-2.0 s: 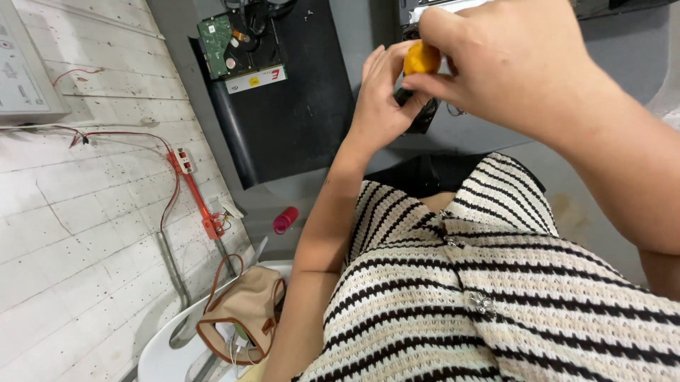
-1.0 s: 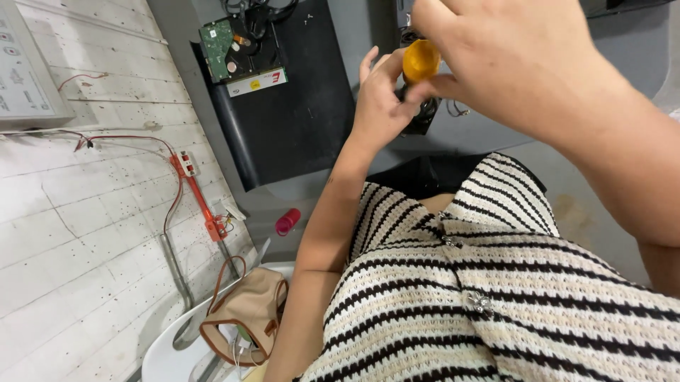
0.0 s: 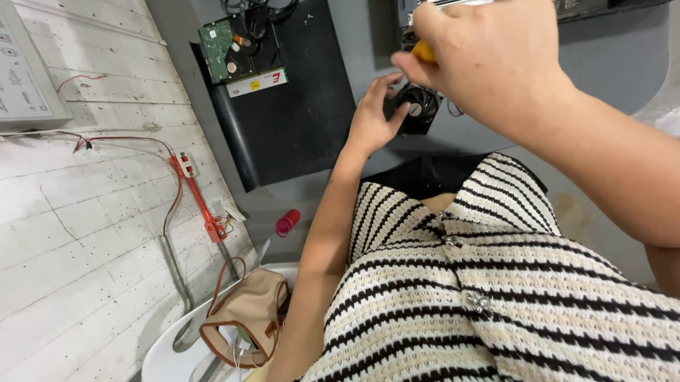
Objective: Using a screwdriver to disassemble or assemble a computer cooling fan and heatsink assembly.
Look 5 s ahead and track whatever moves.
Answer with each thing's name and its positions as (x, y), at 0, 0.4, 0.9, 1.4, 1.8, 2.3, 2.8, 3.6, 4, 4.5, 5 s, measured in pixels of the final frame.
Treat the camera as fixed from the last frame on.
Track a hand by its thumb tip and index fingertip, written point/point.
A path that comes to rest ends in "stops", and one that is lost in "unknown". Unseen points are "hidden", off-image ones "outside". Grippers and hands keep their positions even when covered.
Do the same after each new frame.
yellow-handled screwdriver: (422, 52) (418, 52) (415, 52) (425, 59) (412, 60) (417, 52) (404, 60) (410, 68) (473, 59) (448, 130) (481, 127)
left hand: (409, 105)/(402, 78) (430, 78)/(427, 40) (422, 127)/(409, 74) (426, 126)/(413, 74) (428, 125)/(412, 75) (428, 123)/(411, 72) (428, 121)/(407, 74) (433, 124)/(408, 77) (409, 135)/(394, 107) (403, 135)/(400, 121) (415, 142)/(404, 98)
right hand: (401, 56)/(451, 42) (383, 52)/(449, 46) (420, 53)/(436, 36) (449, 62)/(419, 27) (415, 57)/(436, 48) (410, 86)/(406, 24) (393, 74)/(431, 48) (396, 79)/(442, 52) (502, 51)/(533, 17) (466, 134)/(479, 108) (510, 126)/(528, 101)

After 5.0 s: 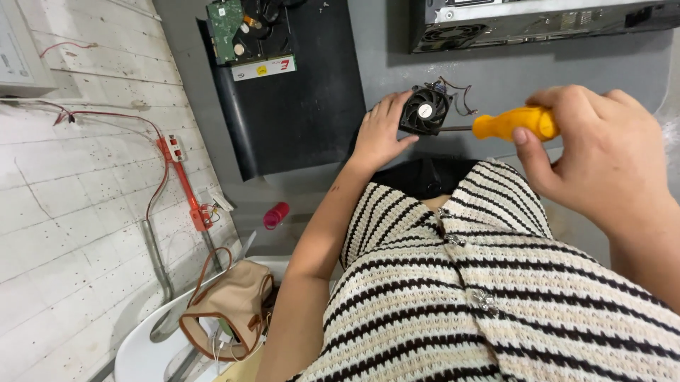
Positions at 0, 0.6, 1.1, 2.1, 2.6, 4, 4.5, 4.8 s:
yellow-handled screwdriver: (494, 126) (496, 132) (468, 147) (470, 138) (481, 128) (486, 126) (489, 109) (471, 107)
black cooling fan with heatsink: (425, 110) (425, 109) (424, 110) (427, 106) (423, 101) (426, 102) (429, 87) (429, 87)
left hand: (417, 139)/(410, 93) (429, 137)/(430, 89) (428, 136)/(429, 89) (432, 137)/(428, 71) (427, 123)/(406, 61) (431, 126)/(428, 74) (482, 121)/(499, 113) (487, 125)/(470, 104)
right hand: (524, 126)/(542, 103) (521, 140)/(540, 114) (515, 179)/(499, 186) (458, 158)/(516, 155) (519, 159)/(515, 128) (560, 131)/(518, 130) (550, 109)/(461, 129) (484, 121)/(535, 96)

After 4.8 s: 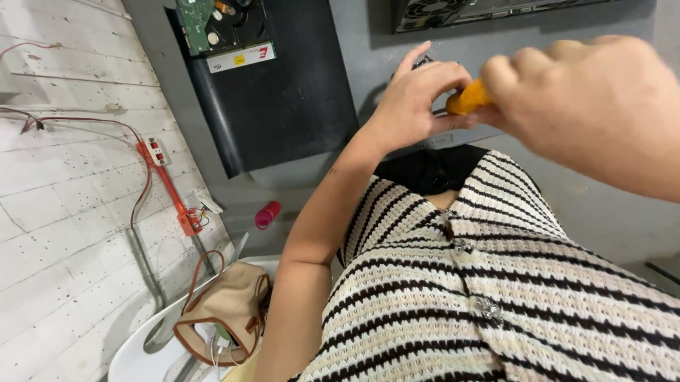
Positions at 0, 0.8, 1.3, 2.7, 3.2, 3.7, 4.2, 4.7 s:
yellow-handled screwdriver: (463, 101) (460, 94) (479, 105) (541, 100) (492, 92) (479, 74) stops
black cooling fan with heatsink: (421, 68) (421, 68) (421, 68) (392, 83) (410, 85) (409, 89) (424, 117) (427, 115)
left hand: (479, 118)/(461, 97) (468, 116)/(462, 99) (462, 141)/(469, 82) (378, 59)/(374, 54) (433, 95)/(418, 60) (373, 75)/(375, 68) (366, 114)/(358, 108) (409, 121)/(400, 97)
right hand: (477, 115)/(529, 88) (506, 100)/(482, 105) (521, 110)/(508, 78) (605, 98)/(622, 70) (547, 102)/(546, 101) (458, 116)/(475, 79) (435, 145)/(428, 92) (431, 146)/(436, 93)

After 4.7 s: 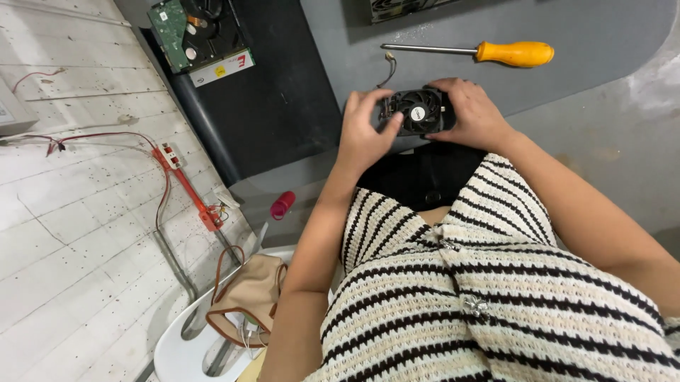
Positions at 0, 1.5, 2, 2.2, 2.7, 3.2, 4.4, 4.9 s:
yellow-handled screwdriver: (477, 52) (477, 52) (477, 52) (477, 52) (477, 52) (426, 63) (449, 60) (417, 67)
black cooling fan with heatsink: (416, 114) (423, 120) (432, 115) (415, 126) (415, 126) (378, 119) (356, 120) (351, 169)
left hand: (403, 116)/(391, 91) (396, 116)/(394, 97) (365, 104)/(362, 85) (348, 102)/(356, 88) (379, 98)/(380, 97) (365, 99)/(369, 98) (350, 101)/(354, 88) (379, 83)/(391, 75)
right hand: (431, 137)/(431, 82) (428, 135)/(434, 88) (430, 136)/(433, 82) (450, 121)/(462, 70) (478, 89)/(499, 50) (472, 95)/(479, 63) (493, 81)/(502, 47) (427, 77)/(436, 26)

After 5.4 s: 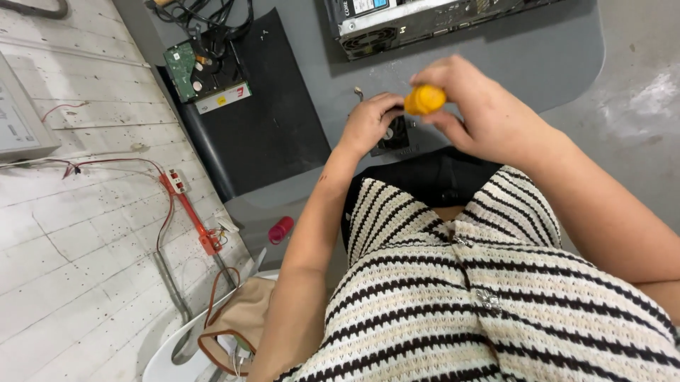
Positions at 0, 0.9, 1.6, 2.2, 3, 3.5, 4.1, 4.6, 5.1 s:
yellow-handled screwdriver: (421, 102) (434, 136) (455, 113) (441, 111) (430, 126) (587, 56) (539, 99) (527, 103) (526, 99)
black cooling fan with heatsink: (390, 134) (415, 153) (417, 137) (411, 134) (402, 147) (402, 148) (404, 132) (411, 138) (411, 138)
left hand: (402, 111)/(410, 104) (447, 163)/(449, 106) (432, 129)/(438, 110) (438, 131)/(435, 109) (414, 161)/(412, 113) (405, 169)/(402, 125) (407, 151)/(402, 111) (297, 129)/(289, 127) (346, 129)/(348, 122)
right hand: (424, 119)/(416, 80) (442, 149)/(437, 123) (434, 155)/(449, 84) (473, 145)/(437, 129) (418, 142)/(451, 126) (629, 59)/(652, 23) (570, 95)/(597, 77) (553, 99)/(567, 84) (539, 96)/(565, 73)

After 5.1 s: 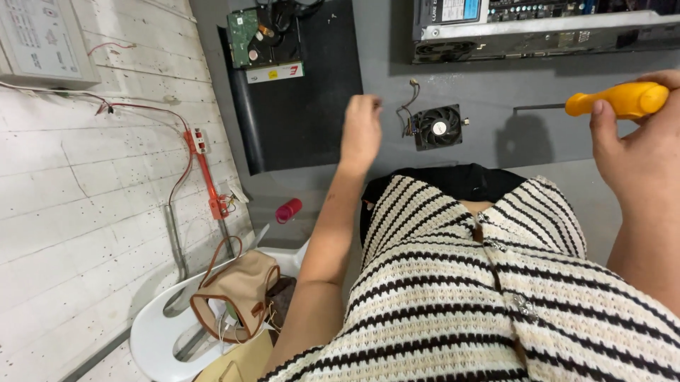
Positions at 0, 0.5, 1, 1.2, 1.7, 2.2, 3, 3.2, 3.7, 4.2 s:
yellow-handled screwdriver: (591, 104) (600, 100) (606, 97) (602, 98) (588, 100) (497, 109) (480, 115) (478, 114) (454, 117) (451, 93)
left hand: (376, 108)/(379, 101) (424, 109)/(420, 112) (434, 118)/(424, 111) (435, 117)/(426, 107) (425, 112)/(423, 108) (422, 115)/(423, 105) (422, 115)/(424, 106) (423, 114)/(424, 105) (443, 132)/(437, 79) (461, 121)/(452, 79)
right hand: (602, 102)/(640, 81) (601, 106)/(645, 83) (589, 111)/(635, 82) (586, 114)/(630, 86) (591, 111)/(639, 86) (498, 118)/(529, 89) (480, 133)/(498, 101) (476, 131)/(494, 99) (431, 133)/(457, 99) (466, 118)/(439, 99)

